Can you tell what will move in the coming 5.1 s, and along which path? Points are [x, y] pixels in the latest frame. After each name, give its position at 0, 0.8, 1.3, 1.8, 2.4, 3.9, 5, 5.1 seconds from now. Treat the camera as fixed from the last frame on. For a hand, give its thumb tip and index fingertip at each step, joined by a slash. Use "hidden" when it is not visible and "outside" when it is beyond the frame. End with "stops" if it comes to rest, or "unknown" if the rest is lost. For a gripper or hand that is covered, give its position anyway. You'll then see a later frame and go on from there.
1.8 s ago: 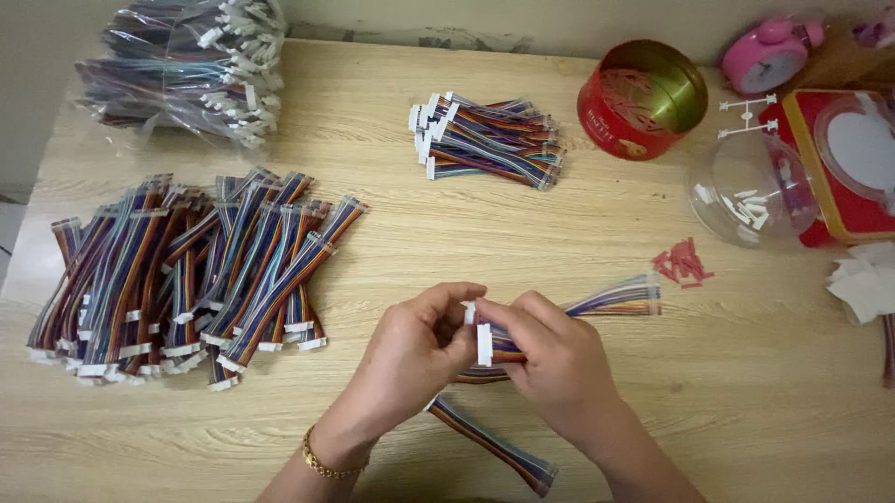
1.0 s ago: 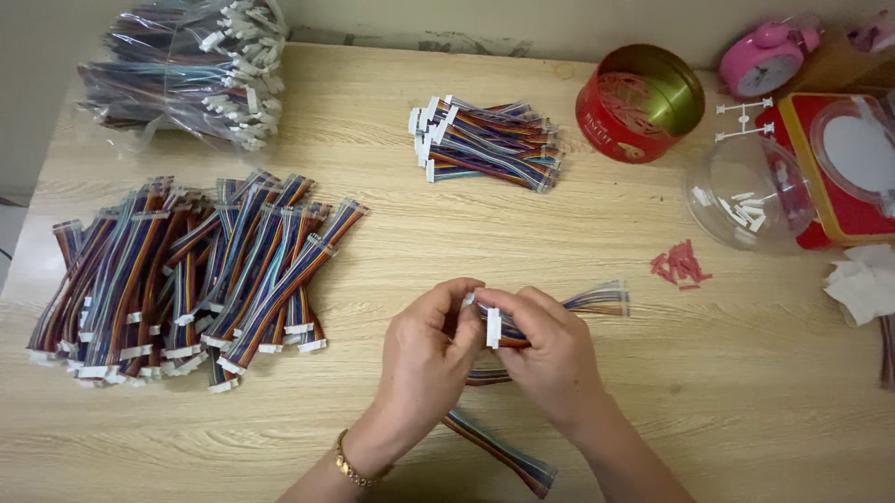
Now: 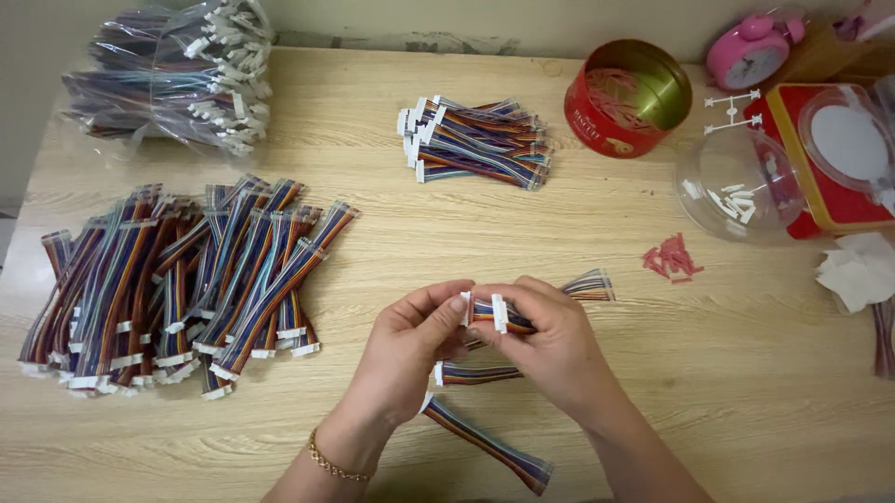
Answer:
rainbow ribbon cable with white connector: [520, 319] [515, 310] [503, 300] [497, 308] [705, 292] [708, 263] [625, 285] [624, 288]
rainbow ribbon cable with white connector: [540, 298] [529, 316] [535, 318] [534, 313] [508, 296] stops
rainbow ribbon cable with white connector: hidden hidden hidden hidden hidden [478, 260] [507, 284] [505, 287]
left hand: [458, 302]/[472, 291] [450, 298]/[466, 295] [462, 317]/[473, 313] [446, 303]/[462, 298] [415, 228]/[408, 213] [417, 277]/[421, 263] [424, 295]/[435, 279] [428, 292]/[438, 273]
right hand: [473, 332]/[475, 296] [493, 316]/[513, 322] [482, 325]/[504, 328] [484, 317]/[492, 315] [678, 281]/[691, 276] [671, 253]/[680, 261] [589, 274]/[586, 244] [581, 285]/[575, 273]

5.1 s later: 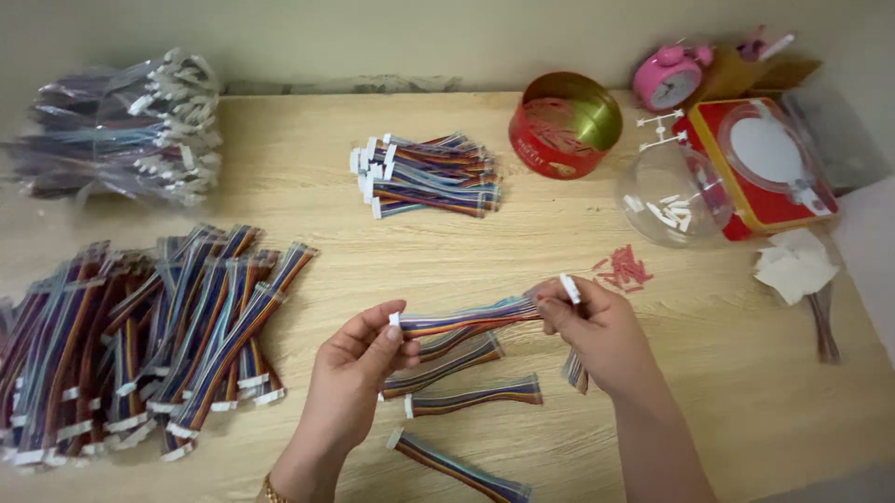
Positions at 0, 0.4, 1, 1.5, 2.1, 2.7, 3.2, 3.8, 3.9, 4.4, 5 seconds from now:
rainbow ribbon cable with white connector: [580, 309] [594, 333] [604, 311] [518, 347] [476, 336] [475, 341] [490, 341] [477, 363] [481, 360] [478, 367] [480, 359]
rainbow ribbon cable with white connector: [468, 317] [478, 317] [460, 285] [505, 305] [511, 308] [506, 309] [516, 313] [531, 327] stops
small red plastic clip: hidden hidden hidden [472, 328] [442, 324] [438, 321] hidden hidden hidden hidden hidden
left hand: [394, 329]/[403, 308] [404, 321]/[405, 314] [398, 309]/[405, 306] [420, 314]/[431, 320] [432, 323]/[444, 323] [437, 328]/[449, 331] [442, 335]/[458, 329] [443, 337]/[448, 328] [440, 333]/[438, 322] [442, 339]/[447, 333] [442, 335]/[450, 331]
right hand: [541, 309]/[535, 297] [550, 316]/[550, 312] [571, 293]/[573, 287] [476, 350]/[471, 313] [459, 351]/[444, 307] [458, 358]/[435, 309] [453, 354]/[442, 318] [466, 369]/[443, 322] [469, 365]/[445, 321] [471, 374]/[444, 326] [467, 365]/[448, 319]

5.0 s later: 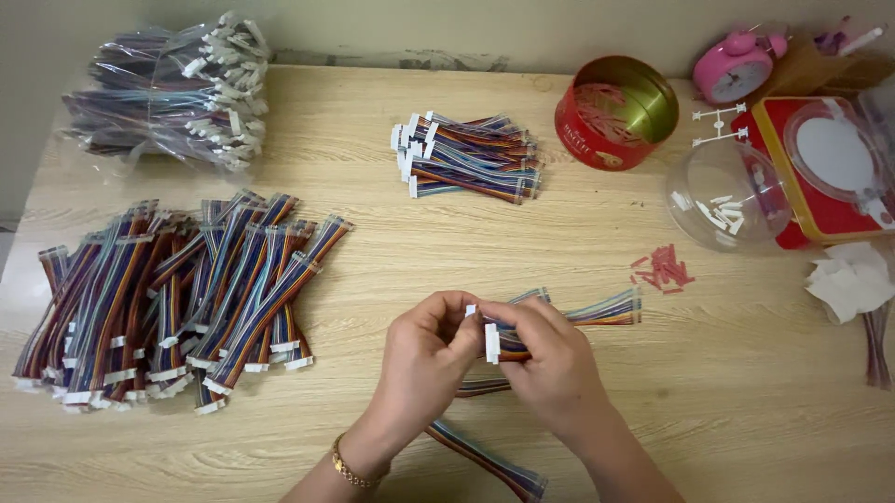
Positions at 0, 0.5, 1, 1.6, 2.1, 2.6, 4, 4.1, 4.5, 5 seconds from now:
rainbow ribbon cable with white connector: [515, 344] [529, 339] [533, 332] [516, 343] [513, 352] [526, 367] [543, 327] [522, 339] [508, 327] [501, 341]
rainbow ribbon cable with white connector: [565, 316] [557, 309] [554, 306] [572, 306] [566, 313] [573, 331] [529, 303] [534, 305] [553, 344] [545, 350]
small red plastic clip: hidden [482, 318] [483, 319] [481, 314] [478, 321] [483, 337] [462, 315] [464, 317] [471, 340] [469, 342]
left hand: [477, 317]/[485, 313] [471, 316]/[486, 314] [474, 313]/[486, 313] [478, 331]/[488, 305] [475, 336]/[484, 312] [482, 349]/[488, 328] [448, 309]/[462, 306] [452, 313]/[464, 309] [465, 344]/[475, 336] [463, 347]/[473, 341]
right hand: [500, 349]/[485, 300] [508, 349]/[482, 300] [493, 345]/[481, 304] [514, 359]/[485, 306] [506, 364]/[483, 312] [505, 384]/[488, 329] [529, 345]/[529, 304] [517, 345]/[512, 337] [491, 345]/[511, 351] [491, 349]/[501, 346]

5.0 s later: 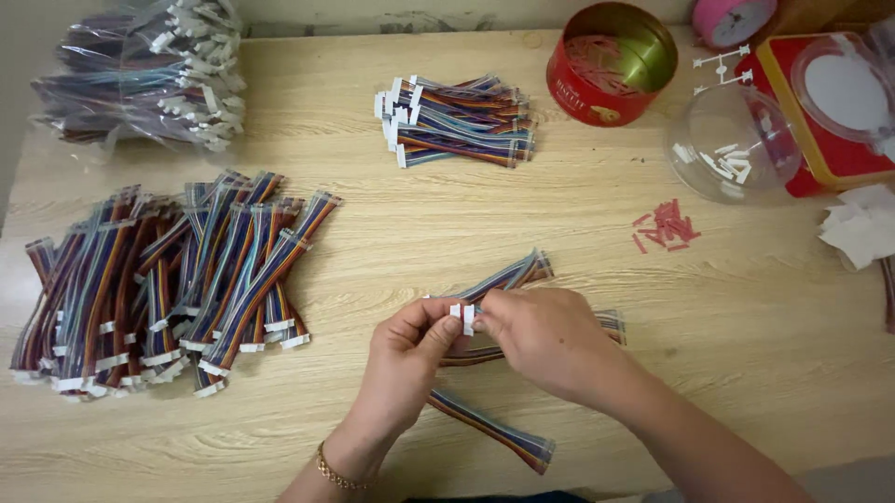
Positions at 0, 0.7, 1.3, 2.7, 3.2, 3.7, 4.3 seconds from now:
rainbow ribbon cable with white connector: [492, 313] [498, 305] [492, 317] [557, 272] [502, 295] [667, 245] [648, 248]
rainbow ribbon cable with white connector: [540, 320] [550, 313] [539, 316] [493, 334] stops
rainbow ribbon cable with white connector: hidden hidden hidden hidden [466, 124] [473, 127] [471, 262]
left hand: [456, 321]/[467, 314] [460, 323]/[473, 311] [455, 323]/[469, 311] [425, 313]/[417, 297] [406, 117]/[392, 104] [416, 123]/[405, 113] [420, 277]/[413, 263]
right hand: [482, 321]/[493, 317] [480, 323]/[505, 327] [481, 326]/[499, 327] [533, 284]/[546, 273] [485, 317]/[487, 282] [649, 240]/[661, 238] [630, 249]/[644, 240]

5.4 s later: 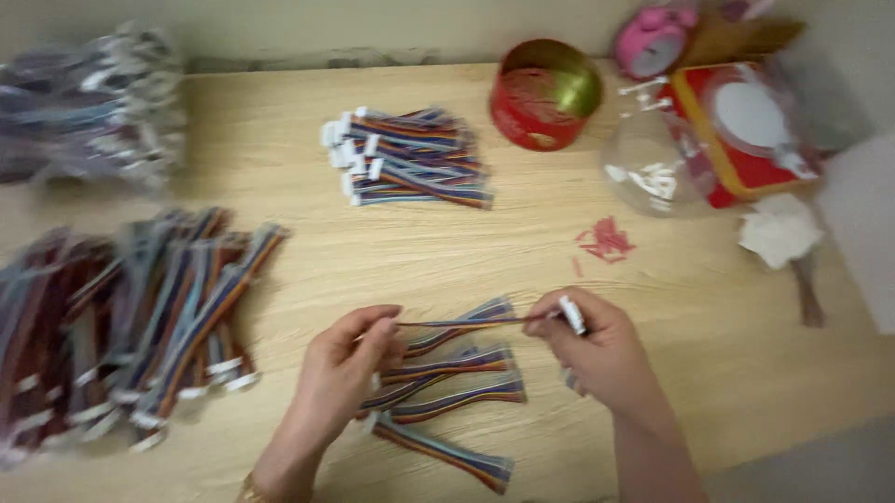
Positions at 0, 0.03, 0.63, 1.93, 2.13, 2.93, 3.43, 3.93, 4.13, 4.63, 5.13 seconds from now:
rainbow ribbon cable with white connector: [580, 328] [580, 333] [580, 346] [531, 317] [503, 338] [425, 346] [433, 347] [445, 341] [445, 353] [449, 357] [446, 351]
rainbow ribbon cable with white connector: [466, 321] [462, 323] [461, 334] [454, 310] [465, 306] [463, 315] [472, 317] [493, 304] [497, 304] [482, 312] [475, 309]
left hand: [385, 325]/[398, 315] [384, 324]/[397, 314] [370, 335]/[376, 328] [388, 322]/[400, 308] [391, 320]/[400, 306] [397, 323]/[390, 294] [401, 323]/[390, 296] [400, 326]/[397, 300] [408, 330]/[412, 310] [410, 334]/[398, 300] [409, 330]/[396, 298]
right hand: [539, 323]/[537, 314] [542, 327]/[539, 317] [537, 346]/[534, 319] [497, 308]/[490, 292] [464, 332]/[452, 325] [421, 358]/[396, 302] [419, 363]/[401, 308] [430, 365]/[417, 311] [436, 373]/[415, 315] [436, 368]/[404, 322] [432, 368]/[405, 318]

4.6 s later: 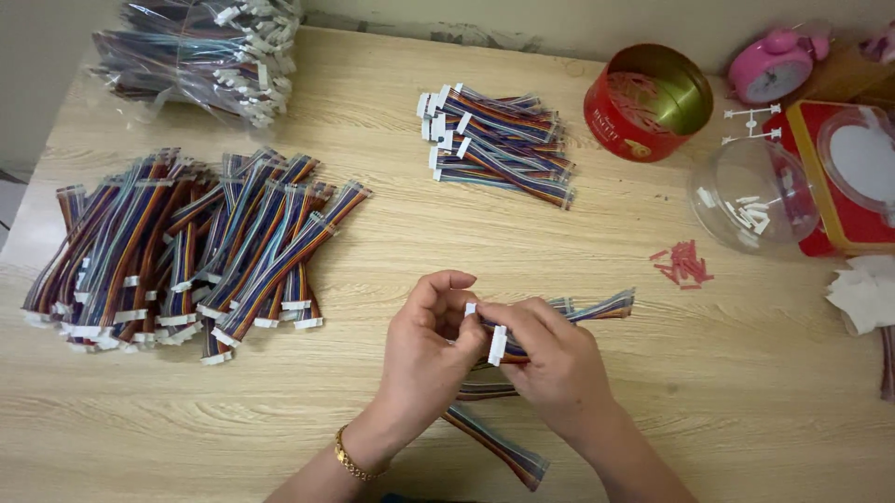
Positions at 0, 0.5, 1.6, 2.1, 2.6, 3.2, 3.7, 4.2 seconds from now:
rainbow ribbon cable with white connector: [517, 349] [513, 343] [535, 330] [532, 329] [529, 324] [535, 332] [540, 338] [544, 330]
left hand: [478, 320]/[471, 283] [480, 315]/[471, 281] [468, 309]/[471, 280] [469, 309]/[471, 282] [467, 306]/[466, 280] [467, 308]/[468, 284] [472, 313]/[475, 287] [463, 301]/[464, 278]
right hand: [499, 358]/[481, 306] [494, 357]/[480, 302] [489, 341]/[484, 304] [489, 344]/[483, 311] [488, 337]/[480, 307] [492, 346]/[485, 308] [494, 345]/[487, 306] [508, 352]/[512, 280]

